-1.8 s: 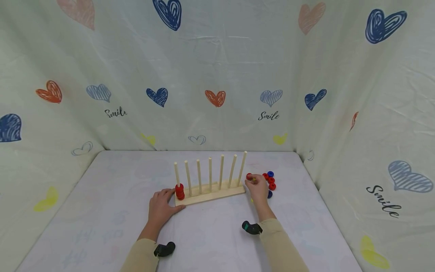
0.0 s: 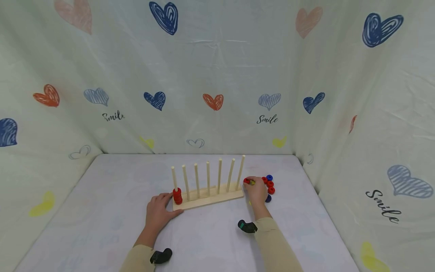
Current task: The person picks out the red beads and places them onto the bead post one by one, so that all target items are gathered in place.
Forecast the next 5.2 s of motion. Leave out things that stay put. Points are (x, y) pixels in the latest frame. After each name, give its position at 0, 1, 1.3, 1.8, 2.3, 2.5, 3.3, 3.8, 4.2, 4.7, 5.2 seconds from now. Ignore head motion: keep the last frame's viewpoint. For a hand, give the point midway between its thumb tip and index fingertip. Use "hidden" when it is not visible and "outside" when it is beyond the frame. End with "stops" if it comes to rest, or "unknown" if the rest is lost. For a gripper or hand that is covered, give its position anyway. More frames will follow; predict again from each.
red bead: (247, 181) (247, 182) (246, 182) (246, 183) (246, 187) (245, 187) (226, 187) (215, 186) (206, 183) (195, 179) (188, 171)
right hand: (244, 182) (244, 183) (243, 183) (242, 184) (242, 189) (241, 189) (222, 190) (210, 189) (201, 186) (190, 181) (183, 173)

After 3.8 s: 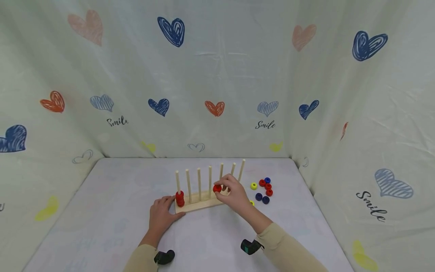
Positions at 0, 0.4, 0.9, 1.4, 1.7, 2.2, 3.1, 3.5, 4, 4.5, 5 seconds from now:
red bead: (217, 188) (209, 185) (199, 181) (193, 174) (189, 170) (183, 168) (179, 169) stops
right hand: (212, 191) (204, 189) (195, 184) (188, 176) (184, 172) (177, 171) (174, 171) stops

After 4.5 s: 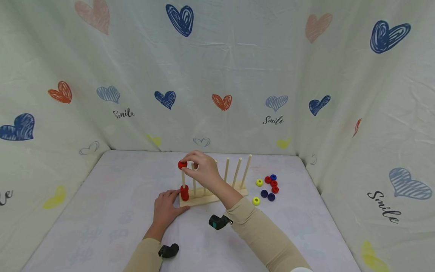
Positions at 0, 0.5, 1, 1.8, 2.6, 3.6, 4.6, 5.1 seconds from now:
red bead: (182, 165) (182, 165) (184, 185) stops
right hand: (178, 167) (178, 167) (180, 165) (194, 165) (212, 169) (236, 174) (255, 181) (261, 184)

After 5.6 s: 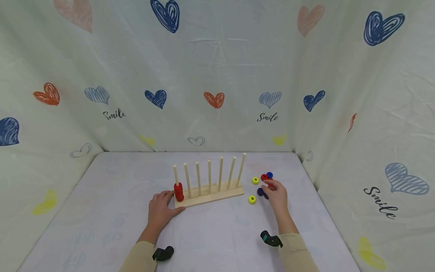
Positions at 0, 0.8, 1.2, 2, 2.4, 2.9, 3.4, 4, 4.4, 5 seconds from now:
red bead: (271, 187) (271, 187) (271, 187) (271, 187) (271, 187) (271, 187) (270, 188) (269, 186) (266, 182) (258, 178)
right hand: (263, 185) (269, 188) (270, 189) (271, 189) (271, 190) (272, 190) (271, 190) (270, 188) (268, 184) (260, 180)

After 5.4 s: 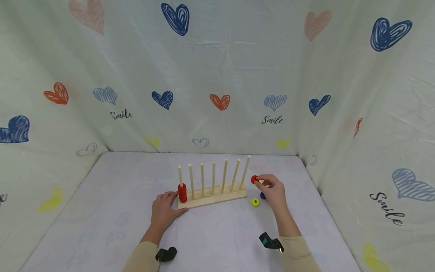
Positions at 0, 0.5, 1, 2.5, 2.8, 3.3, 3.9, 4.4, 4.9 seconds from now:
red bead: (254, 179) (243, 178) (231, 178) (200, 171) (196, 169) (188, 165) (184, 165) (181, 165) (179, 164)
right hand: (255, 181) (242, 181) (230, 181) (198, 174) (193, 172) (187, 167) (181, 166) (178, 166) (177, 165)

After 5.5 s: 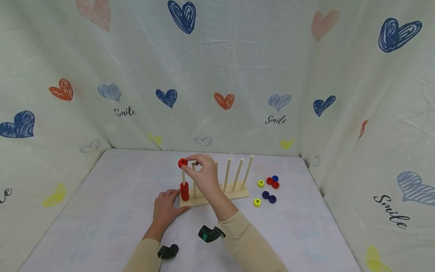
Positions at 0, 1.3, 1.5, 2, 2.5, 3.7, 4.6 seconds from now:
red bead: (183, 163) (184, 181) stops
right hand: (180, 164) (181, 164) (181, 164) (183, 164) (194, 163) (227, 165) (245, 167)

